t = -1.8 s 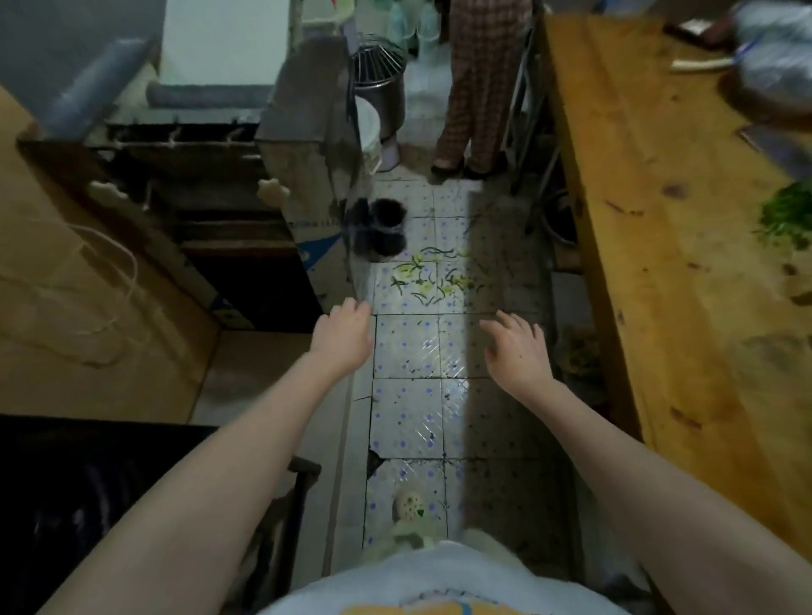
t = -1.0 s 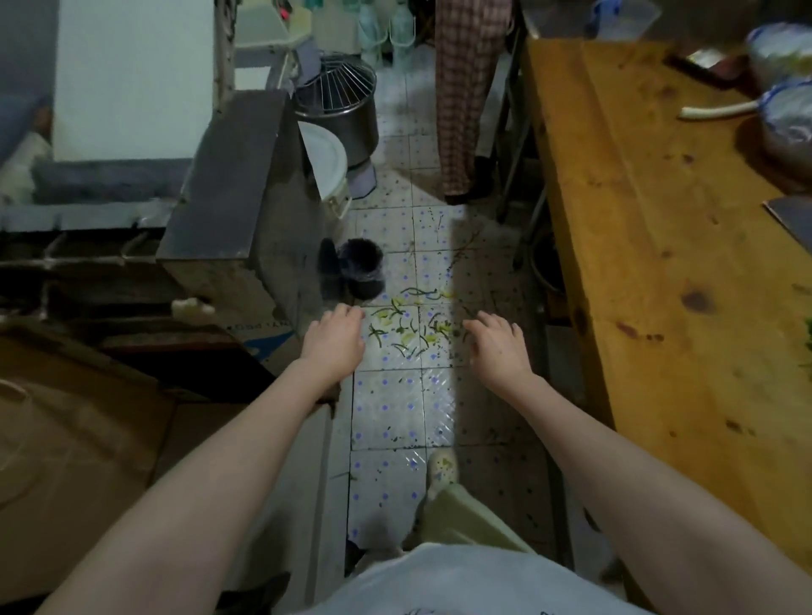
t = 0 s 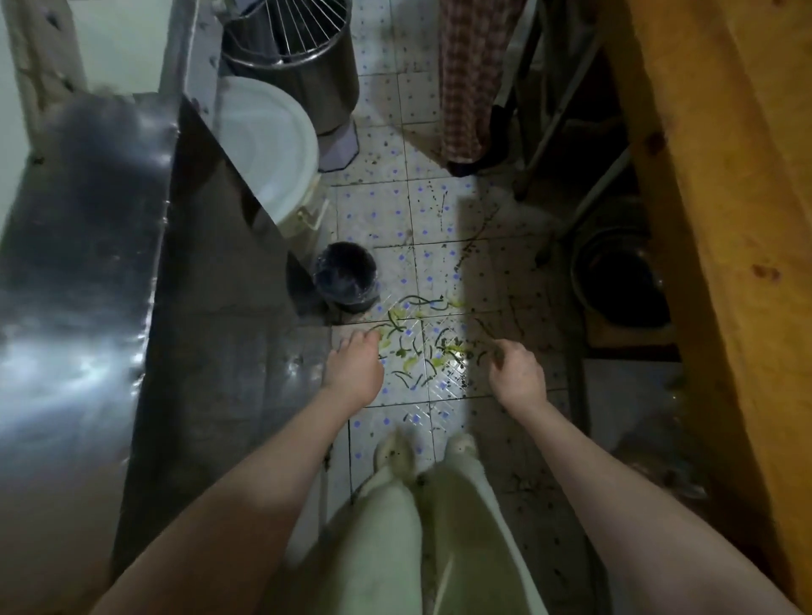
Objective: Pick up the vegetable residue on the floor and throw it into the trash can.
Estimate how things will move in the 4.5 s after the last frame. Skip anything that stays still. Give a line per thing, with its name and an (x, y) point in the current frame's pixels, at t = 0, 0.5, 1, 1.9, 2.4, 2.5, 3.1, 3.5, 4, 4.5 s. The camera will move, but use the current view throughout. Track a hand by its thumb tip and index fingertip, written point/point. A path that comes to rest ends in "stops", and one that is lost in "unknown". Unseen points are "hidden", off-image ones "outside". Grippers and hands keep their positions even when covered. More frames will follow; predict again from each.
left hand: (371, 359)/(375, 334) (382, 348)/(382, 332) (380, 343)/(383, 331) (399, 357)/(403, 346) (394, 361)/(397, 349) (395, 362)/(397, 350) (396, 361)/(398, 350) (398, 361)/(400, 351) (417, 359)/(422, 350) (421, 361)/(434, 351)
right hand: (494, 363)/(494, 341) (471, 349)/(466, 337) (455, 338)/(454, 326) (450, 357)/(450, 343) (452, 358)/(453, 348) (457, 359)/(450, 351) (443, 359)/(437, 352) (451, 369)/(442, 362) (459, 367)/(451, 357) (472, 365)/(465, 357)

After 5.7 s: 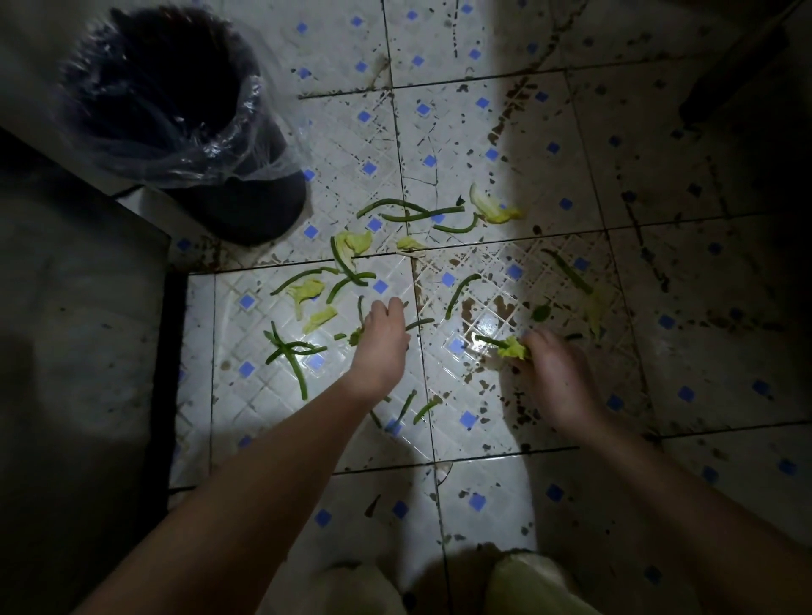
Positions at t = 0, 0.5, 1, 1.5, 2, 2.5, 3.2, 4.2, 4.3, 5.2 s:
lettuce scrap with green bean: (509, 347) (507, 345) (464, 310) (408, 244) (285, 95) (206, 32) hidden hidden hidden hidden
short green bean pieces: (416, 325) (419, 328) (362, 321) (275, 281) hidden hidden hidden hidden hidden hidden
bunch of crossed green beans: (288, 351) (288, 351) (288, 351) (288, 351) (288, 351) (288, 351) (288, 351) (288, 351) (288, 351) (314, 364)
lettuce strip with dark green sprig: (355, 337) (355, 337) (355, 337) (355, 337) (355, 337) (355, 337) (355, 337) (355, 337) (355, 337) (367, 364)
left hand: (400, 334)/(400, 308) (379, 351)/(409, 309) (328, 330)/(350, 312) (251, 308)/(280, 262) (113, 144)/(129, 86) (104, 128)/(106, 73) (171, 162)/(173, 115) (259, 381)/(294, 324) (268, 373)/(296, 323) (275, 391)/(283, 375)
right hand: (531, 360)/(519, 343) (535, 359)/(516, 344) (473, 314)/(471, 314) (418, 249)/(423, 252) (299, 101)/(312, 105) (225, 33)/(227, 29) (280, 95)/(260, 54) (400, 345)/(361, 320) (389, 354)/(350, 318) (393, 354)/(359, 346)

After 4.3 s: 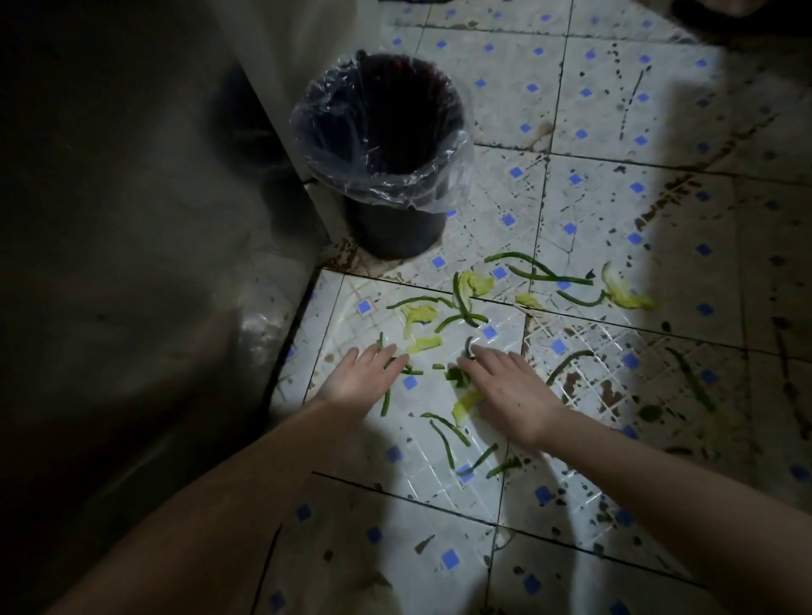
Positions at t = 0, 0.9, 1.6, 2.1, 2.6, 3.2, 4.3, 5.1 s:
bunch of crossed green beans: (392, 378) (413, 386) (419, 384) (419, 380) (423, 375) (422, 361) (395, 126) (382, 171)
lettuce strip with dark green sprig: (462, 393) (460, 402) (463, 402) (472, 391) (471, 387) (468, 395) (466, 156) hidden
left hand: (366, 378)/(404, 341) (366, 397)/(378, 385) (384, 385)/(398, 370) (388, 377)/(404, 354) (395, 366)/(404, 350) (388, 355)/(400, 346) (357, 118)/(348, 98) (341, 166)/(347, 135)
right hand: (483, 400)/(458, 354) (484, 401)/(453, 381) (493, 404)/(459, 385) (474, 396)/(462, 365) (477, 391)/(465, 372) (473, 397)/(468, 394) (473, 157)/(469, 155) (436, 143)/(407, 114)

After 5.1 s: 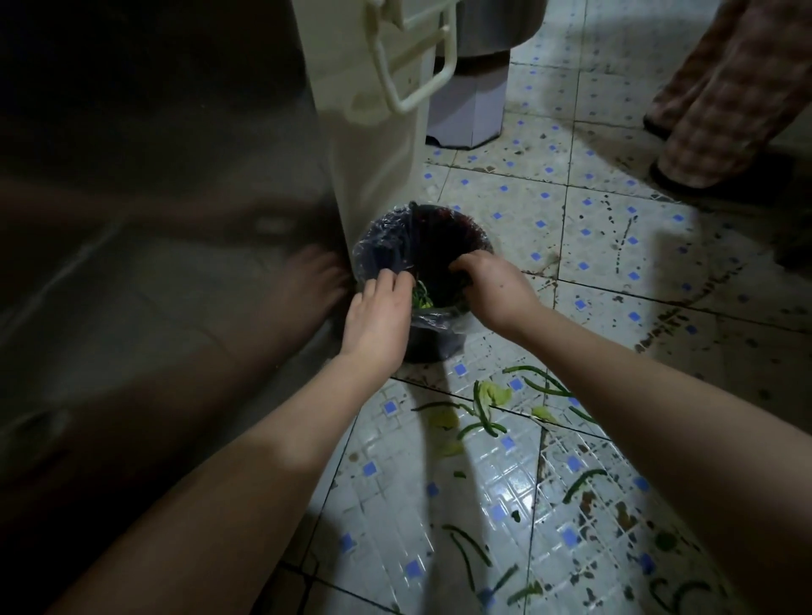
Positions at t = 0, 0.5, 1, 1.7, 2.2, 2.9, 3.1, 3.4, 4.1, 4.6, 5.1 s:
pale lettuce scraps: (443, 427) (443, 427) (443, 427) (448, 440) (453, 448) (429, 429) (424, 432) (424, 430) (424, 428) (437, 417) (439, 356)
crossed green beans with lettuce piece: (486, 406) (486, 406) (486, 406) (486, 406) (486, 406) (473, 410) (473, 409) (473, 406) (477, 403) (496, 386) (512, 327)
left hand: (398, 299)/(405, 275) (425, 385)/(440, 365) (422, 442)/(437, 419) (419, 431)/(441, 407) (447, 446)/(443, 428) (411, 430)/(418, 416) (404, 435)/(413, 420) (403, 437)/(414, 421) (406, 433)/(415, 420) (417, 419)/(426, 405) (414, 355)/(425, 341)
right hand: (476, 285)/(452, 260) (524, 381)/(509, 357) (527, 435)/(513, 419) (529, 441)/(520, 432) (520, 437)/(505, 424) (473, 427)/(472, 390) (472, 427)/(472, 395) (479, 410)/(479, 393) (491, 415)/(479, 400) (515, 401)/(497, 383) (538, 342)/(515, 326)

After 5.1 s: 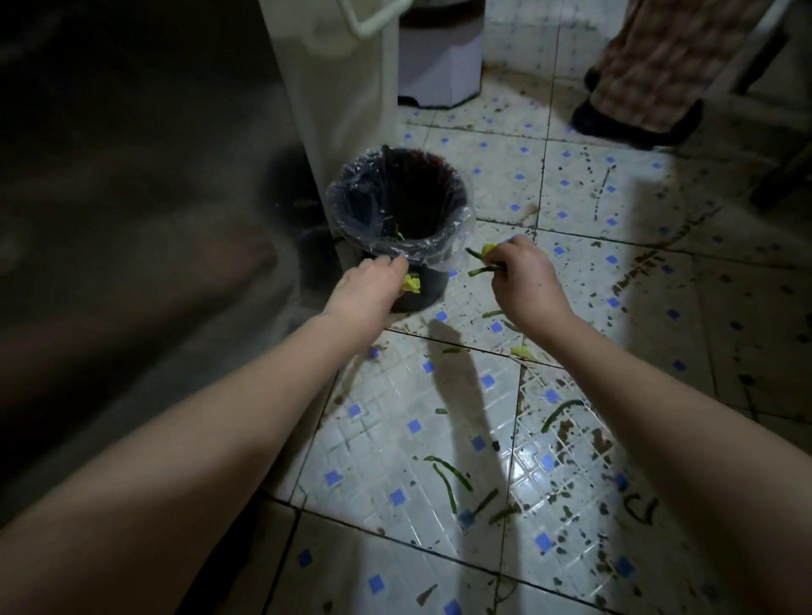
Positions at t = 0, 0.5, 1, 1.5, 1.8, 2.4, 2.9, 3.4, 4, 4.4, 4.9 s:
pale lettuce scraps: (411, 283) (395, 192) hidden hidden hidden hidden hidden hidden hidden hidden hidden
crossed green beans with lettuce piece: (483, 259) (463, 176) (431, 197) hidden hidden hidden hidden hidden hidden hidden hidden
left hand: (387, 284)/(397, 271) (363, 203)/(379, 177) (358, 226)/(372, 199) (391, 268)/(406, 240) (441, 318)/(457, 293) (442, 361)/(459, 337) (445, 355)/(463, 340) (444, 346)/(463, 332) (424, 395)/(440, 385) (441, 401)/(442, 400) (435, 410)/(445, 406)
right hand: (508, 267)/(486, 255) (484, 181)/(464, 171) (441, 193)/(428, 182) (482, 255)/(472, 240) (557, 317)/(543, 298) (573, 354)/(557, 336) (545, 362)/(530, 347) (520, 358)/(510, 349) (538, 363)/(518, 344) (551, 365)/(526, 341) (553, 364)/(533, 345)

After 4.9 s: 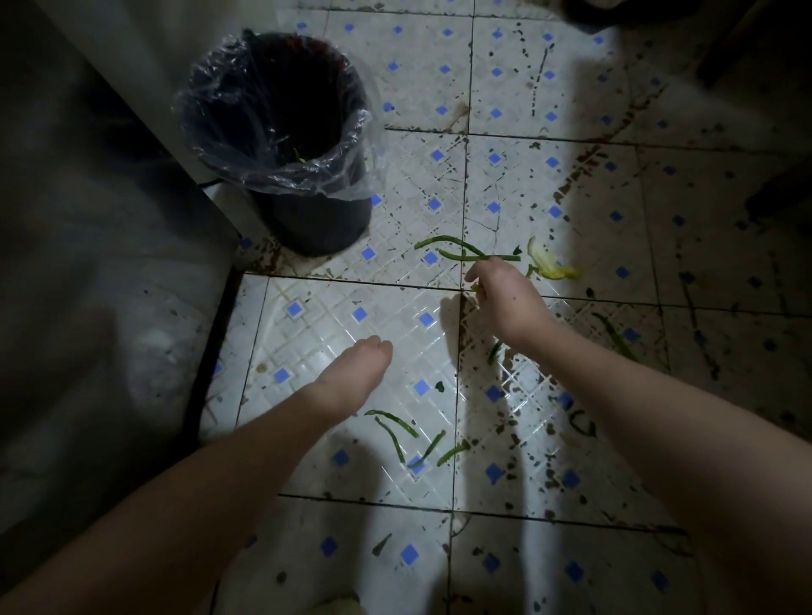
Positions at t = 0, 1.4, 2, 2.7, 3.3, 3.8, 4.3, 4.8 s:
small lettuce piece: (476, 287) (489, 327) (483, 330) (480, 279) hidden hidden hidden hidden
pair of curved green beans: (392, 429) (401, 444) (420, 482) (384, 322) (395, 309) (395, 306) (395, 291) (350, 193)
pair of long green beans: (464, 250) (464, 250) (464, 250) (464, 250) (449, 248) (448, 250) (450, 251) (428, 177)
left hand: (370, 362)/(381, 355) (388, 431)/(395, 422) (382, 469)/(416, 449) (363, 322)/(371, 316) (383, 301)/(387, 293) (388, 298)/(388, 295) (373, 294)/(383, 286) (321, 199)/(323, 193)
right hand: (490, 292)/(469, 274) (503, 330)/(478, 315) (496, 332)/(473, 316) (494, 282)/(473, 264) (477, 268)/(458, 248) (480, 269)/(467, 259) (492, 279)/(472, 256) (457, 193)/(438, 166)

